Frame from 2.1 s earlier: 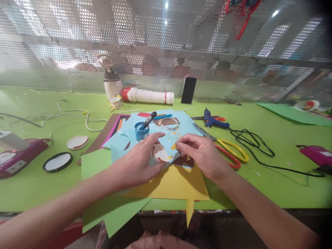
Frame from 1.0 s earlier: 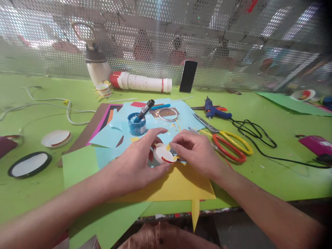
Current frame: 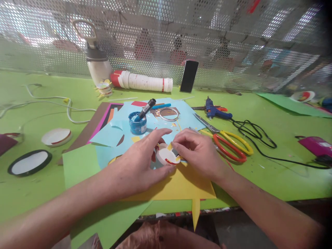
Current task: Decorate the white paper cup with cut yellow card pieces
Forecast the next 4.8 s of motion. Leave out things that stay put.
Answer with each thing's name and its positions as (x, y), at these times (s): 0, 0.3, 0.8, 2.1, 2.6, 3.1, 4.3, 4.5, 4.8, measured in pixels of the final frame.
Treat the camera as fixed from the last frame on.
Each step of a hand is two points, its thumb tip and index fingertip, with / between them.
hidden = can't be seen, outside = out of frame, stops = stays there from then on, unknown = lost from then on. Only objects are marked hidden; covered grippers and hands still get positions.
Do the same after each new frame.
white paper cup base with red marking: (167, 156) (168, 158) (167, 157) (167, 158) (169, 162) (168, 161) (164, 142) (170, 149) (174, 155)
small fringed yellow card piece: (170, 147) (171, 147) (170, 147) (170, 149) (173, 150) (173, 150) (169, 128) (177, 136) hidden
left hand: (171, 165)/(172, 133) (171, 166)/(173, 133) (171, 166)/(173, 133) (171, 167)/(172, 134) (173, 170)/(175, 137) (172, 169)/(174, 135) (165, 152)/(161, 115) (167, 160)/(168, 120) (168, 166)/(174, 126)
right hand: (175, 144)/(173, 149) (176, 144)/(175, 150) (176, 145)/(175, 150) (173, 149)/(173, 148) (175, 155)/(174, 156) (176, 155)/(174, 153) (184, 131)/(176, 147) (179, 140)/(175, 146) (179, 143)/(179, 151)

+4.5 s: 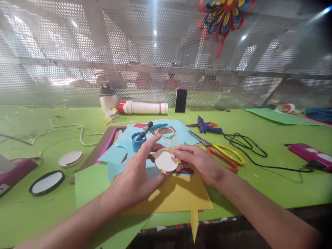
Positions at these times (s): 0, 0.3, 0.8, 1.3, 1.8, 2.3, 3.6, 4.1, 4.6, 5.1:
white paper cup base with red marking: (166, 161) (169, 166) (170, 167) (172, 169) (169, 164) (160, 157) (163, 161) (162, 158) (159, 152) (154, 146)
small fringed yellow card piece: (170, 149) hidden hidden hidden (175, 151) (160, 144) hidden hidden hidden hidden
left hand: (164, 172)/(162, 138) (165, 177)/(167, 142) (165, 177)/(168, 142) (164, 178)/(169, 145) (166, 175)/(161, 139) (161, 165)/(157, 135) (160, 159)/(158, 157) (159, 158)/(156, 156) (154, 150)/(154, 151) (148, 147)/(148, 146)
right hand: (172, 153)/(171, 159) (171, 155)/(174, 163) (174, 151)/(179, 163) (177, 155)/(180, 160) (181, 139)/(176, 155) (166, 164)/(164, 172) (190, 128)/(190, 138) (193, 128)/(196, 133) (200, 129)/(199, 135) (167, 193)/(160, 182)

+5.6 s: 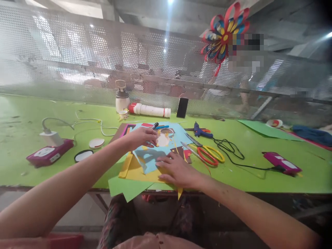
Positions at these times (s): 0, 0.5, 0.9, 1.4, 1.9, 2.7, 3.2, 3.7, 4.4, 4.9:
scissors with yellow and orange handles: (205, 151) (205, 151) (205, 151) (202, 146) (202, 147) (206, 143) (194, 135) (205, 140) stops
left hand: (160, 138)/(159, 137) (161, 137)/(160, 138) (163, 142)/(162, 144) stops
right hand: (160, 177)/(156, 166) (159, 164)/(158, 161) (191, 131)/(188, 133) (204, 150)/(205, 152) (207, 154)/(204, 147) (213, 149)/(209, 145) (198, 148)/(199, 151) (204, 147)/(204, 149) (221, 128)/(217, 125) (190, 130)/(188, 132)

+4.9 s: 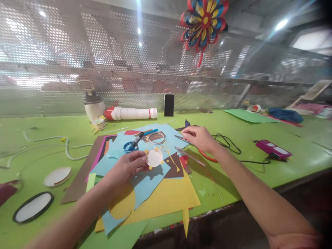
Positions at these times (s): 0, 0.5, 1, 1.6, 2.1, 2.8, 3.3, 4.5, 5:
white paper cup base with red marking: (154, 158) (155, 158) (154, 157) (155, 158) (157, 162) (158, 166) (157, 167) (160, 183) (160, 183)
small fringed yellow card piece: hidden hidden hidden (158, 149) (160, 152) (152, 156) (153, 158) (159, 172) (159, 173)
left hand: (149, 158)/(150, 158) (149, 157)/(152, 157) (148, 155)/(152, 157) (148, 155)/(154, 158) (150, 160)/(153, 162) (151, 162)/(155, 168) (151, 162)/(156, 168) (156, 172)/(159, 179) (156, 171)/(159, 179)
right hand: (183, 135)/(181, 136) (179, 145)/(177, 147) (178, 145)/(176, 146) (174, 148)/(173, 150) (174, 149)/(173, 152) (174, 150)/(172, 153) (173, 151)/(172, 153) (157, 168)/(161, 171) (156, 172)/(161, 172)

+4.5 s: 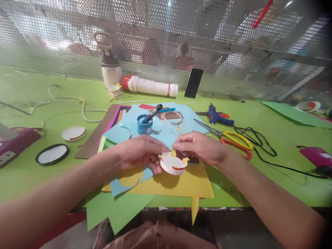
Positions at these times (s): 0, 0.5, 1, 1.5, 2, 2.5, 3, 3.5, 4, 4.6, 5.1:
white paper cup base with red marking: (173, 164) (172, 164) (172, 164) (172, 165) (172, 164) (172, 164) (171, 160) (171, 158) (169, 138) stops
small fringed yellow card piece: (173, 153) (173, 153) (173, 153) (173, 151) (173, 150) (173, 150) (172, 146) (171, 144) (176, 128) stops
left hand: (170, 152)/(172, 160) (170, 151)/(172, 160) (169, 152)/(173, 159) (170, 151)/(173, 157) (171, 151)/(174, 155) (170, 151)/(172, 155) (170, 147)/(172, 152) (169, 145)/(172, 149) (163, 129)/(166, 133) (164, 132)/(167, 136) (164, 133)/(167, 136)
right hand: (172, 148)/(175, 153) (171, 152)/(176, 153) (170, 152)/(175, 153) (173, 147)/(177, 152) (177, 143)/(178, 152) (177, 142)/(178, 153) (178, 134)/(177, 152) (179, 132)/(176, 152) (184, 126)/(177, 147) (180, 135)/(179, 145) (179, 135)/(179, 146)

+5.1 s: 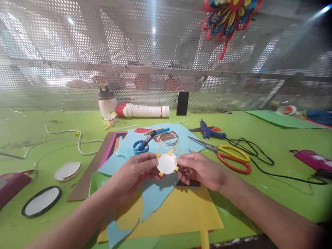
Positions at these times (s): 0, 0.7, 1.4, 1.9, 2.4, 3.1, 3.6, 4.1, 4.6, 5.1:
white paper cup base with red marking: (167, 163) (167, 163) (167, 173) (162, 170) (159, 171) (159, 174) (159, 174) (159, 174) hidden hidden
light blue card sheet with round cutout: (155, 192) (155, 192) (155, 192) (155, 192) (155, 192) (165, 182) (164, 181) (156, 177) (155, 168) (151, 164)
left hand: (161, 160)/(164, 162) (162, 160)/(166, 164) (163, 172)/(162, 172) (156, 167)/(158, 163) (155, 165)/(153, 163) (152, 208)/(153, 195) (139, 196)/(147, 190) (134, 191)/(145, 185) (138, 178)/(136, 185) (136, 180)/(135, 186)
right hand: (176, 160)/(177, 171) (181, 151)/(179, 162) (180, 138)/(181, 143) (194, 159)/(194, 161) (208, 181)/(205, 181) (205, 180)/(198, 184) (210, 188)/(202, 192) (225, 188)/(217, 190) (216, 193)/(210, 194) (180, 165)/(182, 168)

